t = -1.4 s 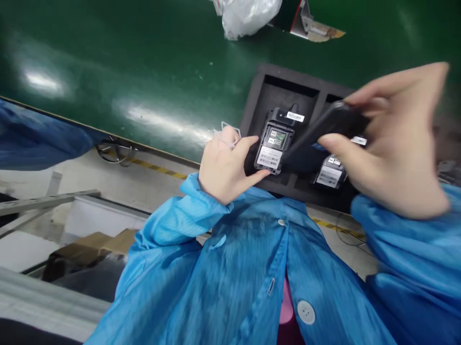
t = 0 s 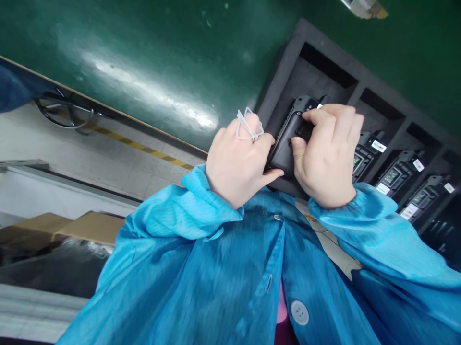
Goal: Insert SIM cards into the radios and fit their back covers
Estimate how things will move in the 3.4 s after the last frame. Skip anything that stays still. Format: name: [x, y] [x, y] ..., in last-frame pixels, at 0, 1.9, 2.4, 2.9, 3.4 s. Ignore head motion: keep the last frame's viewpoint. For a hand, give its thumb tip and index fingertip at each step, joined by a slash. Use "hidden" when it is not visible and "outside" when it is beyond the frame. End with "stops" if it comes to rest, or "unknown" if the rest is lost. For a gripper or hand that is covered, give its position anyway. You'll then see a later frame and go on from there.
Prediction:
black radio back cover: [288, 144] [303, 144] stops
bunch of thin white rectangular gaskets: [249, 126] [289, 102] [291, 105] [316, 152] [312, 152]
left hand: [277, 168]/[269, 142] [278, 162]/[303, 115] [274, 164]/[301, 120] [321, 197]/[336, 158] [326, 189]/[332, 162]

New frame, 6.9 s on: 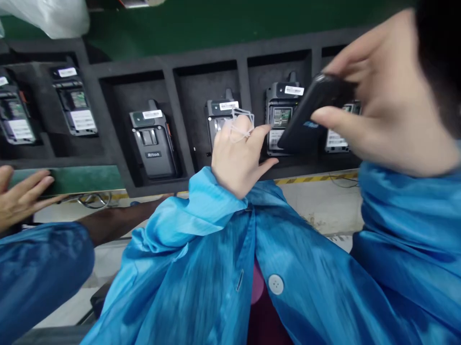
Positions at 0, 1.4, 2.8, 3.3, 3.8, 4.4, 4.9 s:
black radio back cover: [311, 113] [279, 120] [307, 110] stops
black radio back cover: hidden hidden hidden hidden outside [364, 114] [355, 115]
bunch of thin white rectangular gaskets: [241, 124] [249, 128] [245, 131] [246, 123] [306, 123] [310, 118] [309, 119]
left hand: [272, 158]/[268, 128] [268, 154]/[263, 132] [261, 148]/[270, 122] [278, 152]/[271, 120] [328, 158]/[328, 124] [329, 148]/[330, 118] [328, 147]/[329, 117]
right hand: [316, 110]/[325, 63] [279, 122]/[283, 91] unknown

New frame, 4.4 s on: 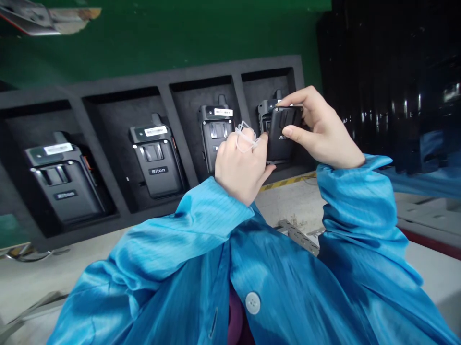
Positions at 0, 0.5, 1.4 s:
black radio back cover: [283, 132] [281, 132] [274, 135]
left hand: [269, 162]/[264, 135] [268, 162]/[263, 134] [269, 162]/[260, 144]
right hand: [282, 131]/[280, 107] [277, 130]/[276, 108] [272, 126]/[274, 107]

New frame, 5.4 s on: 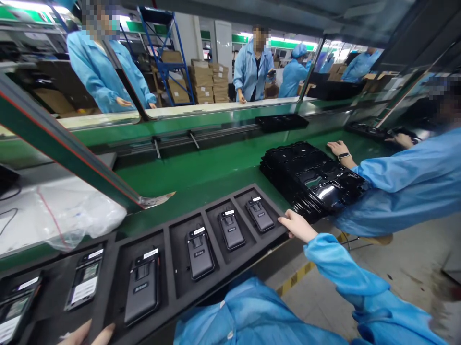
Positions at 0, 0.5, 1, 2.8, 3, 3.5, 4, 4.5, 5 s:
black radio back cover: [142, 286] [146, 234] [164, 194] [172, 194] stops
black radio back cover: [200, 254] [201, 212] [199, 183] stops
black radio back cover: [231, 230] [234, 194] [223, 174] stops
black radio back cover: [260, 215] [265, 181] [246, 164] [240, 169] stops
black foam tray of radios: [205, 249] [213, 207] [206, 182] [209, 180] stops
bunch of thin white rectangular gaskets: hidden hidden hidden [148, 206] [170, 216] [239, 245] [242, 240] [233, 225] [225, 213]
thin white rectangular gasket: hidden hidden hidden hidden hidden hidden [245, 240] [257, 226] [260, 212]
right hand: [279, 218]/[287, 221] [289, 180]/[292, 180] [261, 159]/[262, 162] [242, 183]/[242, 180] [249, 184]/[246, 182] [254, 234]/[253, 233] [250, 245]/[252, 244] [264, 227]/[264, 227] [262, 208]/[264, 208]

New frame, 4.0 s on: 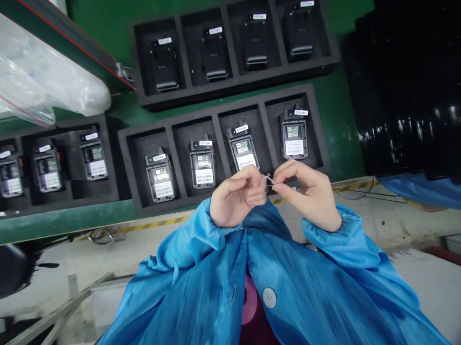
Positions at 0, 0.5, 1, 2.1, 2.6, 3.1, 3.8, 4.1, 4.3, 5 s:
bunch of thin white rectangular gaskets: [265, 180] [255, 151] [247, 126] [267, 136] [266, 133] [267, 134] [265, 136] [268, 130] [268, 129] [271, 126]
thin white rectangular gasket: [271, 180] [299, 167] [308, 141] [296, 132] stops
left hand: [251, 179]/[254, 188] [271, 162]/[282, 155] [277, 143]/[289, 145] [276, 151]/[294, 135] [276, 149]/[292, 133] [277, 149]/[292, 132] [273, 151]/[290, 136] [278, 147]/[291, 129] [279, 145]/[290, 127] [281, 144]/[287, 127]
right hand: [274, 187]/[278, 187] [316, 173]/[315, 173] [317, 133]/[319, 135] [310, 122]/[308, 125] [308, 124]/[305, 123] [312, 140]/[297, 134] [314, 146]/[299, 137] [316, 143]/[303, 129] [315, 142]/[301, 126] [313, 140]/[301, 124]

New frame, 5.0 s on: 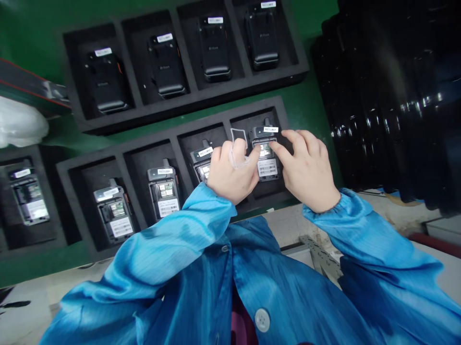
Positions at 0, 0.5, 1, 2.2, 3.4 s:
bunch of thin white rectangular gaskets: [239, 148] [239, 147] [198, 177] hidden [185, 196]
thin white rectangular gasket: hidden hidden hidden [188, 202] [205, 174]
left hand: [252, 167]/[258, 146] [252, 167]/[258, 146] [231, 197]/[248, 186] [148, 206]/[172, 200] [206, 203]/[207, 179]
right hand: [286, 161]/[271, 143] [287, 168]/[273, 151] [290, 167]/[274, 148] [204, 192]/[209, 194] [210, 163]/[212, 159]

